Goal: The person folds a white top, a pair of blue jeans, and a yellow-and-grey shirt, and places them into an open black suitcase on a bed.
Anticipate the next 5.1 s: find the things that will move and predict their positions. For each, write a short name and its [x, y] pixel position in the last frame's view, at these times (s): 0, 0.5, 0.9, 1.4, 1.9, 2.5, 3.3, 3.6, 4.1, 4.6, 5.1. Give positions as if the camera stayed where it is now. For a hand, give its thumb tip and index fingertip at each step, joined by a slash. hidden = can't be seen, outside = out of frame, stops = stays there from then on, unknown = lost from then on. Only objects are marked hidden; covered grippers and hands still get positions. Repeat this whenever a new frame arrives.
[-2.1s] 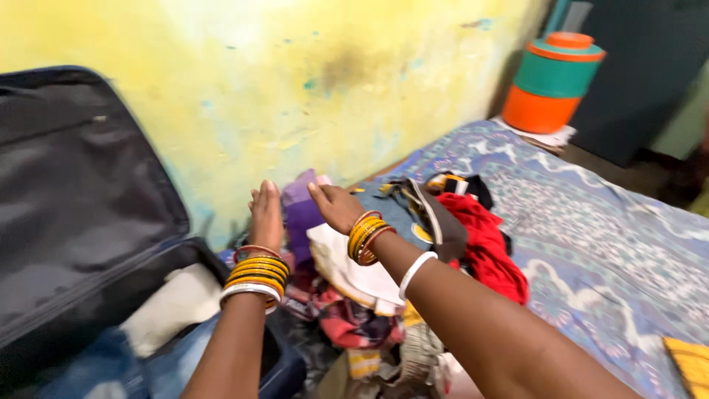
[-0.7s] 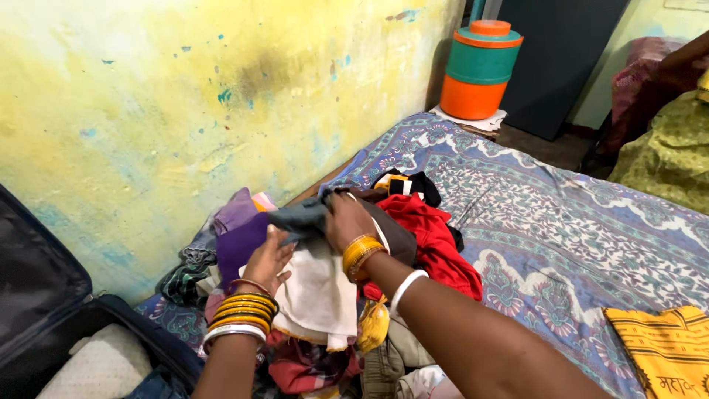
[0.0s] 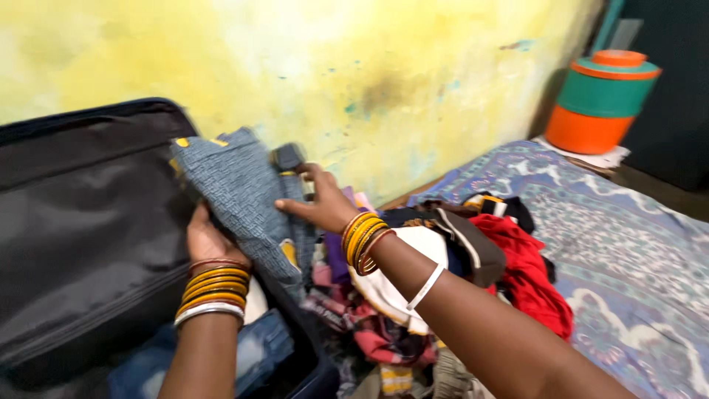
yellow-and-grey shirt: [244, 199] [234, 270] [229, 318] [205, 294] [240, 299] [237, 285] [263, 302] [258, 301] [257, 299] [278, 240] [242, 265]
left hand: [203, 194]/[229, 179] [172, 218]/[158, 214] [213, 217]/[194, 194] [133, 204]/[122, 190] [163, 180]/[155, 190] [165, 209]/[154, 209] [234, 217]/[217, 200] [234, 210]/[224, 204] [254, 219]/[244, 210] [225, 252]/[225, 248] [195, 187]/[188, 182]
right hand: [279, 202]/[300, 164] [258, 181]/[249, 170] [219, 211]/[213, 191] [213, 249]/[217, 213] [233, 192]/[230, 186] [285, 188]/[287, 185] [244, 196]/[253, 190] [250, 187]/[259, 184] [248, 197]/[256, 183] [289, 138]/[291, 134] [221, 201]/[220, 158]

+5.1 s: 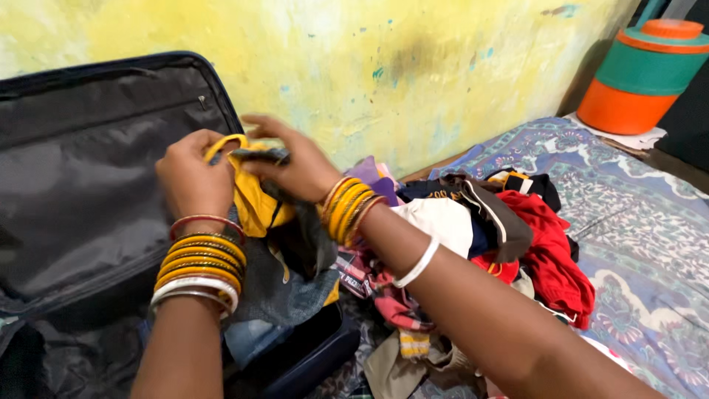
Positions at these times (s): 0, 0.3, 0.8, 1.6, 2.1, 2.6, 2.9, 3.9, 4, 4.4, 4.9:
yellow-and-grey shirt: [275, 227] [262, 235] [242, 205] [225, 231] [247, 245] [268, 243] [267, 247] [229, 257] [218, 264] [195, 230] [155, 267]
left hand: [227, 145]/[220, 140] [230, 211]/[228, 205] [138, 182]/[136, 191] [153, 187]/[140, 190] [189, 179]/[188, 201] [212, 204]/[222, 181] [214, 192]/[228, 177] [177, 175]/[174, 186] [172, 210]/[180, 207] [72, 280]/[63, 274] [10, 225]/outside
right hand: [253, 161]/[253, 115] [251, 156]/[255, 145] [311, 121]/[306, 108] [321, 123]/[315, 116] [272, 139]/[264, 132] [277, 151]/[285, 148] [262, 156]/[263, 141] [182, 184]/[173, 178] [172, 178]/[151, 169] [180, 117]/[162, 111] [225, 135]/[217, 131]

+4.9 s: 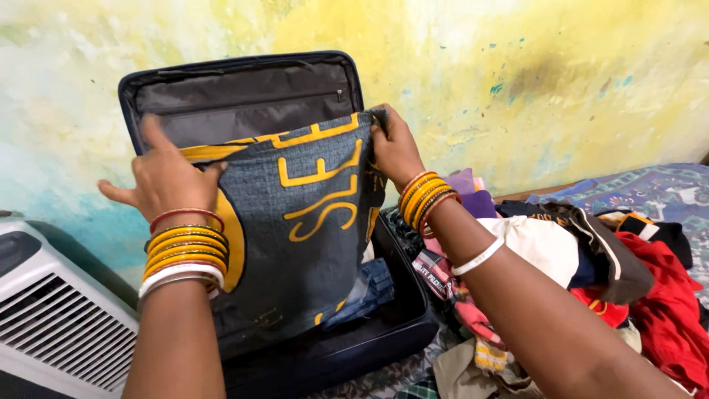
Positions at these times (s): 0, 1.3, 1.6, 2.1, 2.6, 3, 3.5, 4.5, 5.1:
yellow-and-grey shirt: [294, 222] [310, 229] [308, 226] [317, 228] [334, 225] [345, 226] [335, 231] [321, 228] [330, 221]
left hand: [211, 166]/[173, 152] [247, 171]/[220, 161] [239, 159]/[248, 156] [295, 145]/[297, 151] [290, 178]/[276, 151] [329, 224]/[330, 215] [301, 198]/[316, 204] [240, 156]/[279, 151] [269, 145]/[293, 144]
right hand: [369, 126]/[364, 121] [369, 140]/[373, 131] [385, 127]/[376, 130] [317, 149]/[312, 141] [341, 139]/[335, 131] [357, 127]/[352, 119] [380, 134]/[377, 126] [358, 152]/[320, 178] [380, 145]/[352, 148]

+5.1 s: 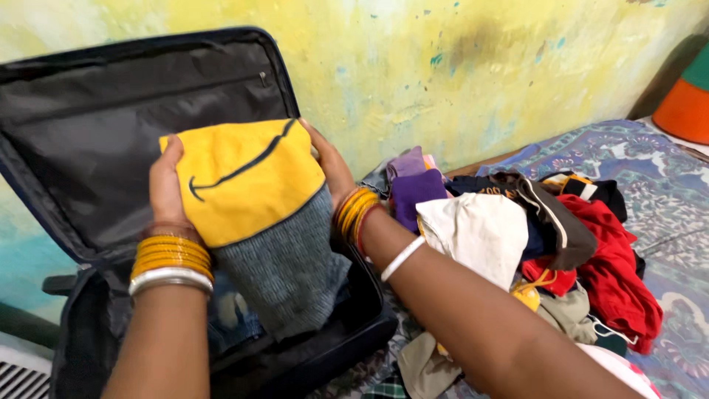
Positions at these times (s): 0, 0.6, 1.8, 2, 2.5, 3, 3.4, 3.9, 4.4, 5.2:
yellow-and-grey shirt: [260, 216] [270, 184] [260, 168] [252, 164] [218, 179] [207, 183] [208, 183] [198, 179] [198, 156] [269, 142]
left hand: [174, 138]/[205, 134] [215, 155]/[200, 152] [233, 158]/[231, 133] [215, 155]/[232, 151] [159, 152]/[184, 151] [146, 166]/[175, 152] [139, 164]/[168, 151] [141, 157]/[174, 145] [130, 129]/[168, 123] [212, 83]/[244, 104]
right hand: [304, 126]/[274, 132] [290, 109]/[292, 124] [257, 109]/[262, 96] [255, 97]/[258, 89] [290, 130]/[292, 140] [271, 184]/[265, 160] [308, 193]/[299, 175] [253, 230]/[223, 204] [264, 238]/[249, 229] [323, 90]/[264, 94]

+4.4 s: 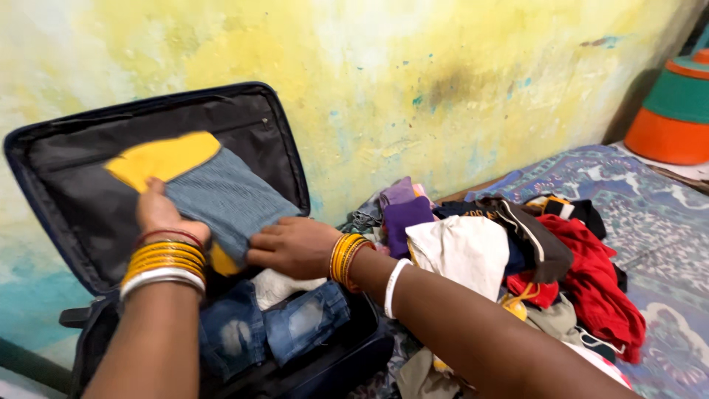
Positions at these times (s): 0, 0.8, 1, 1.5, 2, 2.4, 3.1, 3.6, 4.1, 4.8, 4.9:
yellow-and-grey shirt: [211, 194] [275, 179] [271, 198] [216, 203] [238, 221] [246, 218] [264, 240] [255, 276] [249, 314] [253, 305] [254, 305]
left hand: [151, 173]/[184, 167] [224, 131]/[251, 146] [217, 160]/[241, 175] [176, 204]/[209, 177] [191, 228]/[221, 198] [208, 223]/[239, 200] [244, 245]/[253, 248] [236, 285]/[239, 288] [225, 333]/[220, 333] [271, 339]/[241, 297] [273, 345]/[239, 303]
right hand: [271, 265]/[257, 256] [320, 131]/[268, 137] [305, 142]/[257, 153] [239, 189]/[249, 171] [290, 195]/[288, 213] [278, 210]/[275, 216] [290, 220]/[284, 226] [274, 255]/[267, 260] [265, 296]/[264, 297] [263, 322]/[255, 285] [264, 320]/[259, 284]

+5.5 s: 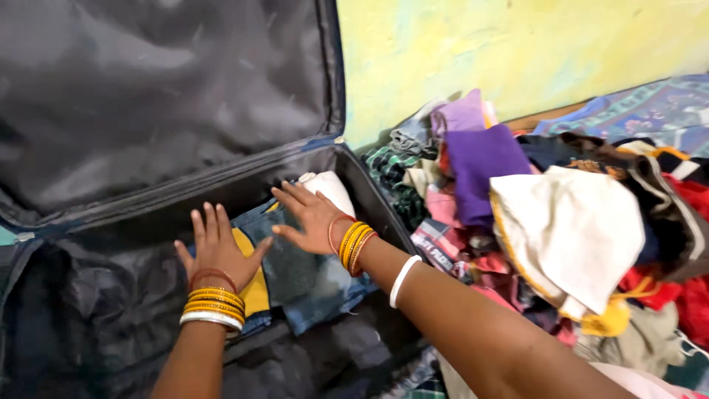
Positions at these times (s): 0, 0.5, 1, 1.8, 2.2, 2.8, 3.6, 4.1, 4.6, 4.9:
white top with yellow trim: [568, 235] [568, 235] [568, 235] [555, 248] [516, 196] [305, 132] [264, 77] [218, 96] [227, 244] [246, 210]
left hand: [273, 244]/[216, 204] [333, 195]/[278, 144] [487, 186]/[453, 124] [504, 244]/[496, 194] [454, 204]/[421, 151] [217, 46]/[233, 62] [246, 32]/[219, 20] [216, 142]/[189, 144] [87, 38]/[125, 70] outside
right hand: [278, 232]/[276, 188] [353, 196]/[360, 141] [486, 175]/[499, 127] [568, 229]/[558, 219] [522, 149]/[527, 132] [303, 31]/[318, 25] outside outside [181, 119]/[181, 42] [203, 23]/outside

